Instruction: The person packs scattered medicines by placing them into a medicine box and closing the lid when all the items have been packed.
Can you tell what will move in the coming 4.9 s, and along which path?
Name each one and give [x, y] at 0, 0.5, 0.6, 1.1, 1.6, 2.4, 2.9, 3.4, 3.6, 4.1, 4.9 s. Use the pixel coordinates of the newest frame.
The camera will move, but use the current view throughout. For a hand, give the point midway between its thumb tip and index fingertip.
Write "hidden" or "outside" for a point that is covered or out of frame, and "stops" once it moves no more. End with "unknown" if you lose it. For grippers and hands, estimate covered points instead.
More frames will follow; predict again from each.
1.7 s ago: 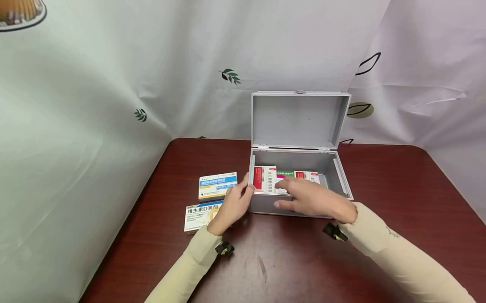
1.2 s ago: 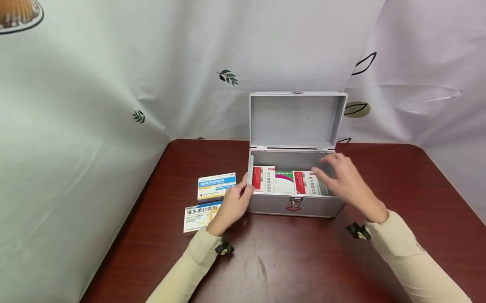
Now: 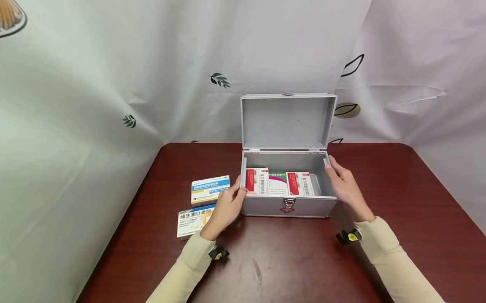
blue and white medicine carton: [210, 189] [210, 189] [210, 189] [210, 189] [214, 189] [209, 175] [229, 167] [258, 168] [268, 167] [284, 177] [288, 184]
left hand: [240, 181] [241, 183] [239, 184] [206, 187] [209, 190] [205, 176] [233, 168] [264, 167] [274, 166] [287, 166] [292, 183]

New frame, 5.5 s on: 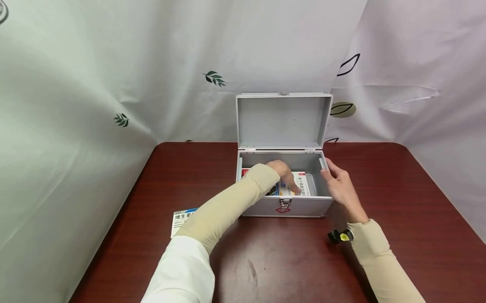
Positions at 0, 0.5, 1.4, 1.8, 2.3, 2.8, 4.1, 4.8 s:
yellow and white vitamin D carton: [183, 219] [183, 219] [183, 219] [198, 222] [199, 226] [192, 207] [199, 186] [263, 172]
left hand: [289, 184] [283, 165] [217, 206] [198, 224] [196, 225] [189, 207] [199, 187] [268, 168]

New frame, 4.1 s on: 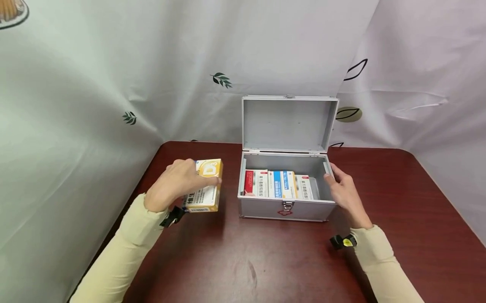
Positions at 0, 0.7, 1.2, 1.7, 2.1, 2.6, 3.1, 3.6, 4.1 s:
yellow and white vitamin D carton: [204, 185] [267, 173] [301, 177] [306, 181] [311, 181] [313, 183] [311, 189] [312, 189] [310, 185]
left hand: [204, 186] [272, 170] [306, 168] [308, 175] [313, 175] [316, 176] [315, 181] [315, 181] unknown

